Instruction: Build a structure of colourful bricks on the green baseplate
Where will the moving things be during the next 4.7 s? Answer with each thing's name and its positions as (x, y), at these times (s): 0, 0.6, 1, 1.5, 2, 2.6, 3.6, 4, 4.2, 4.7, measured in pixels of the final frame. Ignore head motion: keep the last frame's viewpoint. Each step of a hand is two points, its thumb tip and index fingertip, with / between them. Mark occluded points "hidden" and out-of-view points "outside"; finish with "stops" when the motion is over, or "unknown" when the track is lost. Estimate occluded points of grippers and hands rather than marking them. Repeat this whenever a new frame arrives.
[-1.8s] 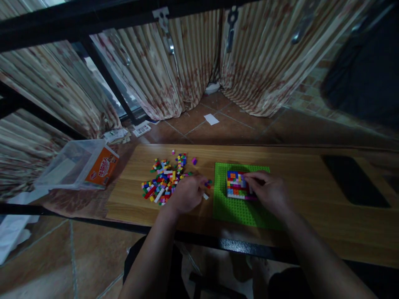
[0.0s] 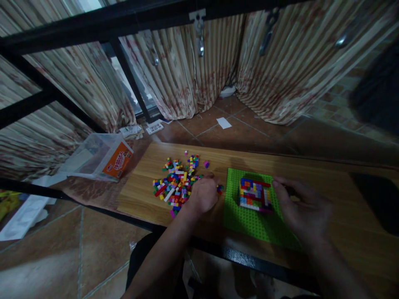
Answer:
small yellow brick: (231, 188) (245, 191) (248, 194) (261, 190) (261, 189) (261, 191) hidden hidden hidden hidden
small green brick: hidden hidden hidden hidden hidden hidden hidden (240, 192) (243, 196) (226, 200)
left hand: (212, 189)/(218, 187) (243, 195)/(247, 194) (244, 197)/(250, 198) (240, 200)/(241, 189) (241, 202)/(243, 193) (237, 200)/(239, 195) (197, 177)/(200, 178) (241, 196)/(238, 195) (246, 200)/(241, 199) (216, 170)/(211, 168)
right hand: (277, 185)/(273, 182) (249, 199)/(245, 193) (248, 198)/(245, 195) (264, 193)/(260, 192) (260, 189)/(260, 191) (259, 190)/(261, 192) (264, 186)/(263, 188) (243, 197)/(241, 195) (243, 197)/(242, 202) (229, 201)/(227, 202)

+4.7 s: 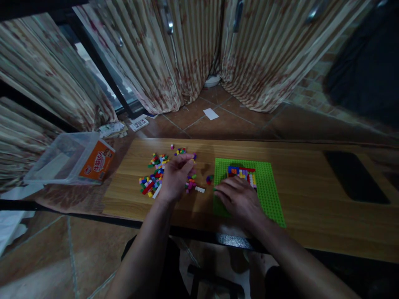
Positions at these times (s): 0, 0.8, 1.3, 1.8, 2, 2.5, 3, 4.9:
small yellow brick: hidden (219, 177) (236, 191) (251, 176) (248, 176) (248, 177) (248, 178) hidden
left hand: (200, 161)/(197, 160) (220, 182)/(222, 182) (234, 195)/(236, 195) (226, 188)/(227, 183) (227, 191)/(229, 185) (228, 191)/(229, 186) (229, 191)/(230, 185) (170, 174)/(173, 171)
right hand: (216, 190)/(215, 192) (223, 182)/(219, 179) (238, 193)/(235, 193) (253, 179)/(251, 178) (251, 178)/(249, 179) (250, 178)/(248, 179) (250, 177)/(247, 181) unknown

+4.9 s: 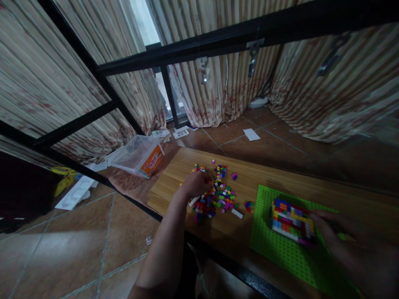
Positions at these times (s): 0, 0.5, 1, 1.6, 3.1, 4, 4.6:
left hand: (210, 186)/(213, 184) (190, 164)/(192, 159) (194, 170)/(198, 169) (223, 173)/(222, 171) (269, 218)/(278, 210) (269, 222)/(279, 216) (270, 223)/(279, 216)

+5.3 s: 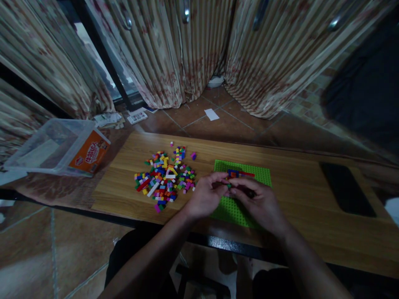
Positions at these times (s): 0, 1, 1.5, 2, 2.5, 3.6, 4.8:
small dark green brick: (229, 186) (250, 179) (248, 178) (247, 177) hidden hidden hidden
left hand: (227, 189)/(231, 178) (227, 193)/(232, 187) (226, 194)/(233, 188) (226, 195)/(233, 188) (226, 195)/(232, 188) (167, 176)/(176, 169) (233, 182)/(230, 183)
right hand: (233, 190)/(228, 184) (253, 181)/(248, 180) (250, 180)/(248, 179) (249, 179)/(247, 179) (250, 178)/(251, 176) (253, 176)/(253, 179) (231, 182)/(230, 183)

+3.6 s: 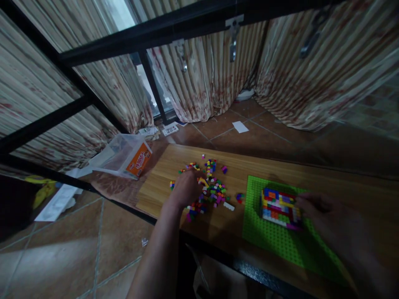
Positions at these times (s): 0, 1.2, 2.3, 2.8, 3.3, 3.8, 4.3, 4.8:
white brick: hidden (266, 194) (235, 180) (260, 200) (303, 206) (300, 204) (307, 204) (273, 202)
left hand: (200, 186)/(208, 180) (274, 202)/(270, 203) (236, 185)/(236, 188) (266, 206)/(267, 205) (265, 209)/(266, 209) (263, 211)/(263, 211) (262, 210)/(263, 210) (266, 212)/(265, 201)
right hand: (299, 199)/(298, 202) (273, 202)/(269, 202) (239, 203)/(234, 200) (259, 209)/(257, 196) (305, 214)/(299, 202) (303, 212)/(293, 199) (314, 211)/(305, 199) (282, 205)/(274, 204)

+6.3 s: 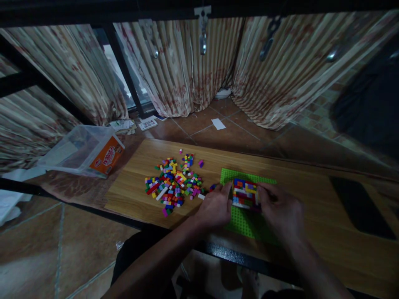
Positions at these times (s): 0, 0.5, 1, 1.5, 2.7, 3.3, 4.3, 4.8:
small light purple brick: hidden hidden hidden hidden (270, 186) (261, 188) stops
left hand: (230, 202)/(232, 184) (233, 210)/(239, 188) (187, 186)/(184, 186) (179, 189)/(179, 188) (228, 198)/(231, 191) (228, 201)/(230, 194) (230, 202)/(232, 197) (226, 197)/(229, 193)
right hand: (259, 189)/(255, 186) (247, 192)/(246, 190) (242, 194)/(242, 192) (240, 195)/(239, 193) (267, 189)/(267, 183) (258, 190)/(258, 186) (258, 190)/(261, 183) (262, 188)/(265, 182)

